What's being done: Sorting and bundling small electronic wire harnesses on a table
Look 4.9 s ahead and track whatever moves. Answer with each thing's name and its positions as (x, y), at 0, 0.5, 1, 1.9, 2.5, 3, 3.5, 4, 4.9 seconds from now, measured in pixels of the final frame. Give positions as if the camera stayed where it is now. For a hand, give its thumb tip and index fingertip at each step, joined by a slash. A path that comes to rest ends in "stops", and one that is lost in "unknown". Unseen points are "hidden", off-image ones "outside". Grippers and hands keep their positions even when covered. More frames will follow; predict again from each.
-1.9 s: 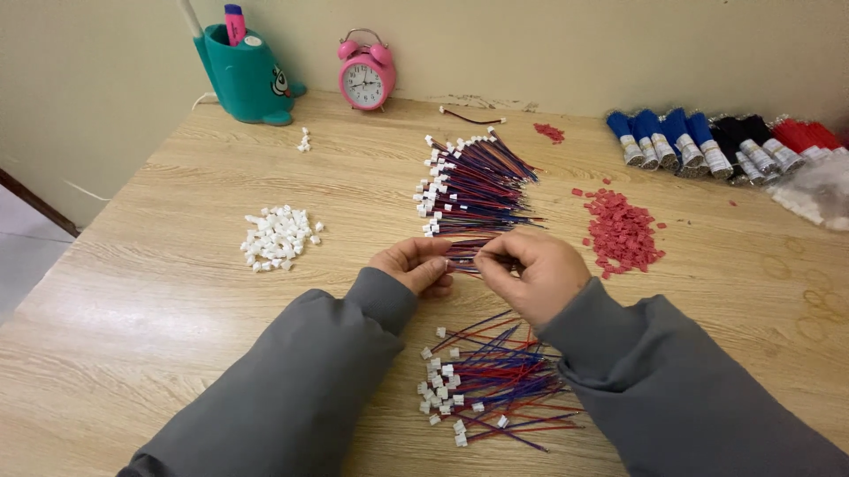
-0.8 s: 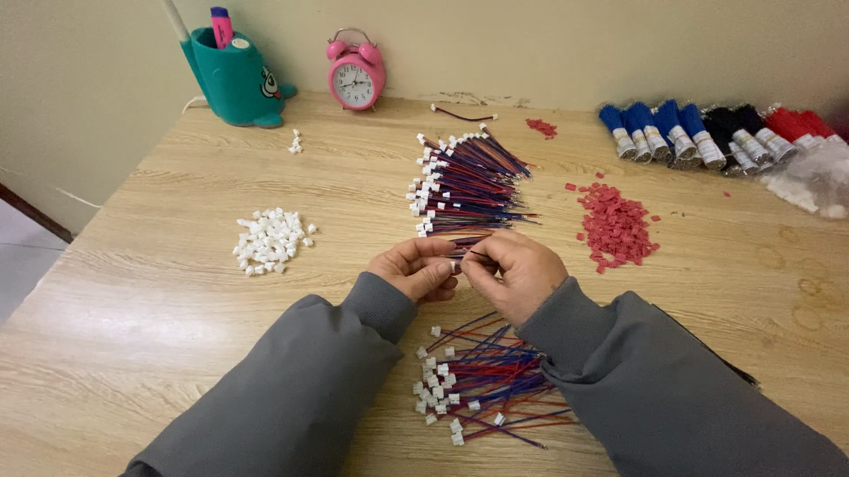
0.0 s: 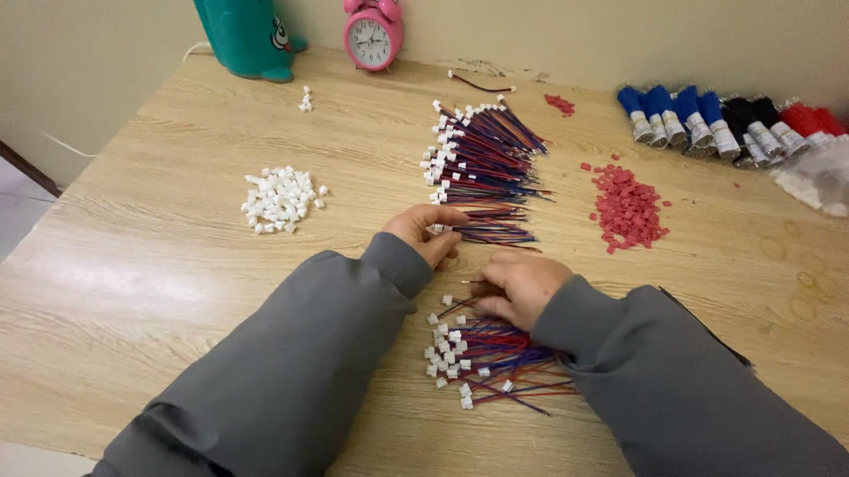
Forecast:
bundle of black wires: (710, 331) (710, 331) (710, 331) (710, 331) (710, 331) (710, 331) (710, 327) (710, 324) (779, 295)
wire harness with white connector: hidden (485, 254) (486, 254) (473, 240) (475, 241) (475, 245) (474, 252) (483, 265) (484, 270)
left hand: (456, 236)/(463, 216) (474, 261)/(476, 247) (461, 247)/(468, 234) (459, 243)/(459, 229) (457, 245)/(458, 231) (461, 247)/(462, 232) (451, 248)/(462, 231) (450, 245)/(459, 230) (453, 250)/(464, 237)
right hand: (478, 307)/(481, 288) (496, 266)/(503, 258) (500, 239)/(497, 236) (490, 235)/(485, 237) (488, 241)/(488, 246) (486, 238)/(483, 243) (498, 164)/(493, 154) (675, 346)/(709, 297) (755, 287)/(755, 286)

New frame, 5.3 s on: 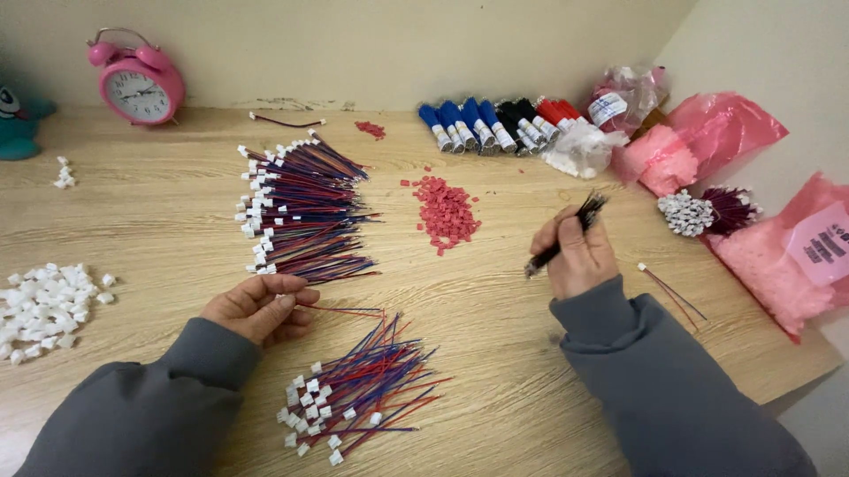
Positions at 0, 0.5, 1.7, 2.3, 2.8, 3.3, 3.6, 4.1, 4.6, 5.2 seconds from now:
bundle of black wires: (566, 235) (522, 239) (304, 245) (307, 243) (301, 246) (299, 251) (304, 254) (297, 266) (342, 191) (367, 397)
wire harness with white connector: (332, 309) (334, 309) (309, 268) (312, 268) (310, 273) (308, 274) (308, 275) (307, 276) (306, 279) (314, 281)
left hand: (292, 301)/(301, 283) (293, 300)/(300, 285) (295, 264)/(298, 262) (290, 272)/(297, 263) (292, 275)/(292, 263) (294, 279)/(291, 262) (295, 278)/(291, 261) (299, 278)/(294, 265) (280, 285)/(267, 246) (338, 465)/(357, 356)
right hand: (570, 218)/(563, 219) (519, 235)/(500, 236) (314, 266)/(315, 254) (322, 257)/(325, 252) (321, 261)/(323, 259) (312, 265)/(319, 270) (316, 269)/(327, 270) (309, 273)/(321, 264) (374, 176)/(375, 192) (396, 415)/(379, 407)

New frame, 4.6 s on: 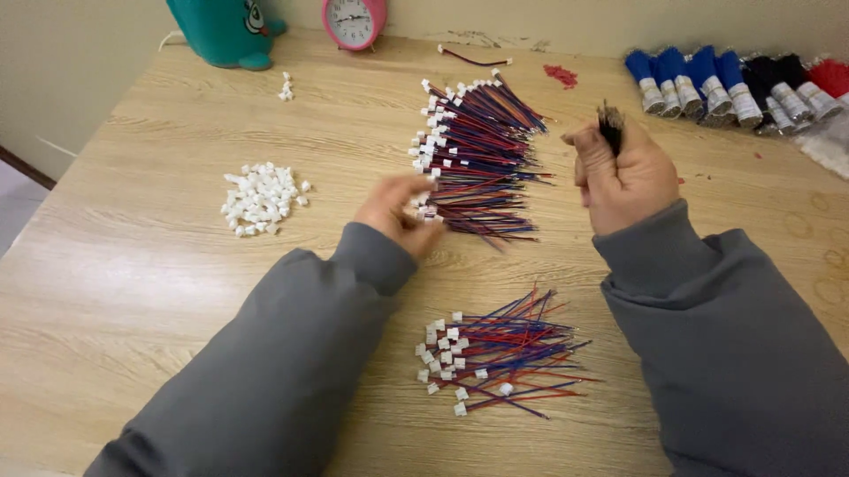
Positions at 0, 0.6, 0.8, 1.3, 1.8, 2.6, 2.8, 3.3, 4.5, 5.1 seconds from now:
bundle of black wires: (610, 135) (514, 370) (505, 362) (595, 314) outside (572, 177) (510, 202) (505, 192) (503, 209) (500, 211)
small pile of red and blue wire harnesses: (491, 351) (494, 351) (482, 330) (493, 333) (495, 336) (486, 338) stops
wire harness with white connector: hidden hidden (509, 378) (561, 346) (790, 204) (541, 214) (502, 245) (491, 240) (480, 236) (484, 243)
left hand: (439, 227)/(435, 185) (458, 417)/(497, 319) (454, 356)/(474, 304) (455, 350)/(471, 312) (450, 358)/(476, 310) (492, 269)/(493, 220) (473, 231)/(475, 201) (464, 221)/(465, 221) (450, 210)/(455, 216) (448, 213)/(456, 217)
right hand: (582, 128)/(574, 148) (526, 395)/(509, 379) (515, 384)/(489, 362) (556, 358)/(546, 340) (821, 172)/(802, 164) (531, 183)/(525, 172) (488, 223)/(482, 213) (499, 202)/(483, 199) (473, 223)/(476, 217) (478, 225)/(479, 225)

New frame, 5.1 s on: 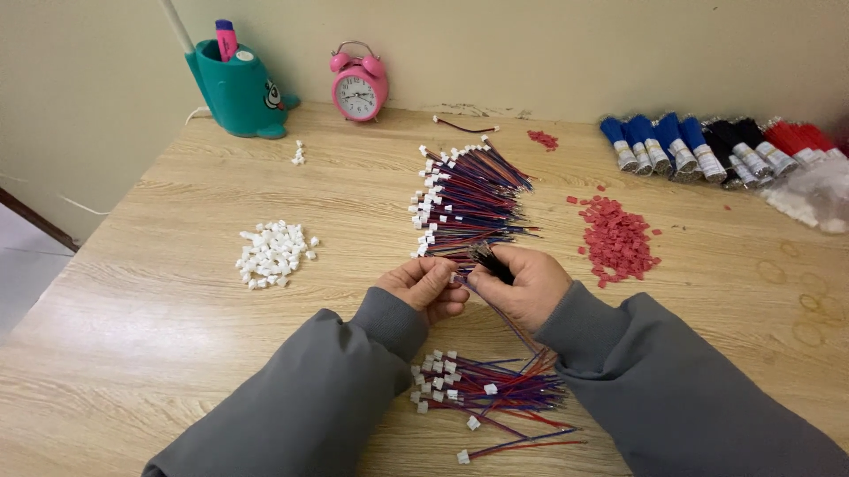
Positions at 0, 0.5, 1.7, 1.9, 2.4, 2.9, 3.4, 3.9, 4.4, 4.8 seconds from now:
bundle of black wires: (494, 264) (485, 270) (519, 307) (518, 307) (520, 285) (514, 266) (508, 269) (498, 272) (504, 267) (500, 264)
wire harness with white connector: (480, 293) (481, 300) (484, 326) (486, 327) hidden hidden hidden hidden hidden hidden
wire harness with white connector: hidden hidden (512, 332) (512, 331) (511, 311) (497, 315) (487, 306) (484, 302) stops
left hand: (446, 266)/(454, 268) (455, 272)/(456, 273) (478, 301)/(489, 290) (452, 268)/(490, 280) (472, 290)/(482, 279) (481, 294)/(475, 292) (464, 283)/(465, 278) (458, 275)/(463, 271) (447, 264)/(456, 266) (448, 268)/(457, 270)
right hand: (474, 277)/(474, 277) (463, 278)/(467, 280) (501, 342)/(499, 326) (498, 341)/(501, 326) (497, 309)/(500, 303) (499, 279)/(496, 287) (483, 268)/(492, 288) (476, 282)/(474, 280) (479, 274)/(480, 273) (480, 280)/(486, 276)

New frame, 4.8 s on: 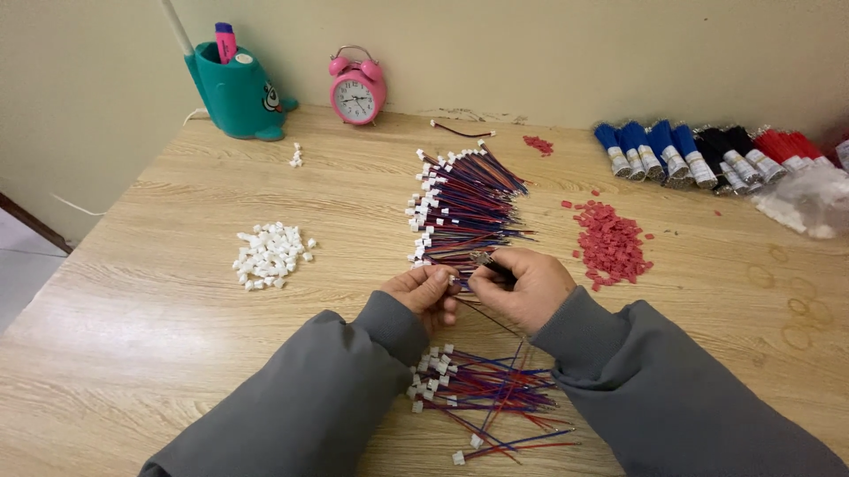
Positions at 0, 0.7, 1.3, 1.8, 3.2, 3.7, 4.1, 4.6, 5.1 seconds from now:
bundle of black wires: (496, 268) (492, 271) (521, 243) (485, 268) (490, 265) (499, 264) (498, 268) (491, 273) (486, 280)
wire harness with white connector: hidden hidden hidden (468, 285) (475, 290) (474, 289) (475, 294) (478, 295) (481, 305)
left hand: (444, 271)/(453, 274) (447, 269)/(453, 272) (437, 260)/(443, 269) (436, 266)/(438, 241) (452, 275)/(456, 273) (453, 274)/(460, 269) (452, 277)/(460, 275) (451, 275)/(459, 274) (459, 279)/(463, 281)
right hand: (476, 283)/(482, 280) (472, 285)/(480, 285) (506, 254)/(507, 259) (470, 275)/(466, 270) (467, 274)/(471, 276) (480, 285)/(484, 277) (480, 288)/(485, 278) (480, 282)/(486, 276) (479, 290)/(479, 283)

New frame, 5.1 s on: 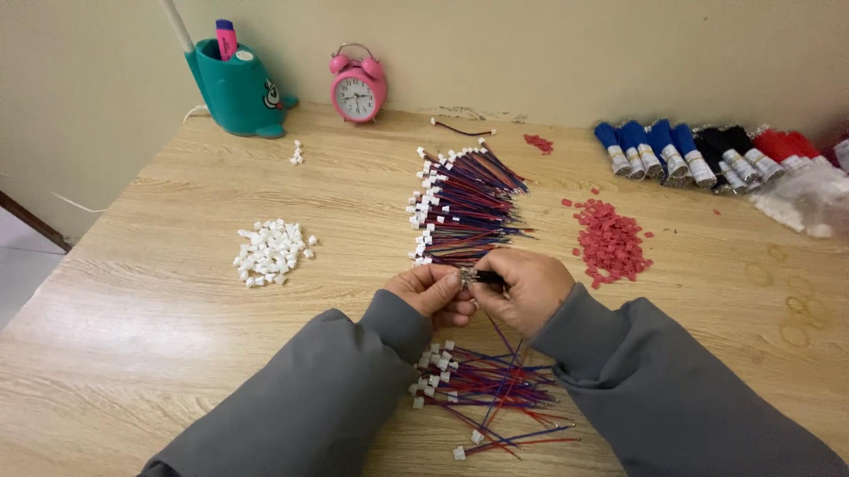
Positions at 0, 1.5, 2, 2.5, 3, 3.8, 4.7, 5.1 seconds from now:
bundle of black wires: (486, 277) (524, 349) (584, 282) (546, 276) (500, 273) (491, 281) (509, 268) (503, 270)
wire harness with white connector: hidden (511, 378) (548, 302) (510, 289) (493, 298) (496, 313) (474, 284) (478, 288)
left hand: (458, 276)/(463, 278) (477, 321)/(488, 314) (479, 368)/(487, 343) (480, 312)/(480, 278) (462, 287)/(465, 276) (470, 290)/(470, 290) (455, 279)/(461, 266) (455, 283)/(462, 276)
right hand: (478, 288)/(478, 280) (529, 370)/(519, 356) (570, 309)/(557, 286) (522, 297)/(525, 285) (486, 282)/(482, 285) (484, 292)/(487, 301) (482, 285)/(483, 280) (481, 286)/(482, 282)

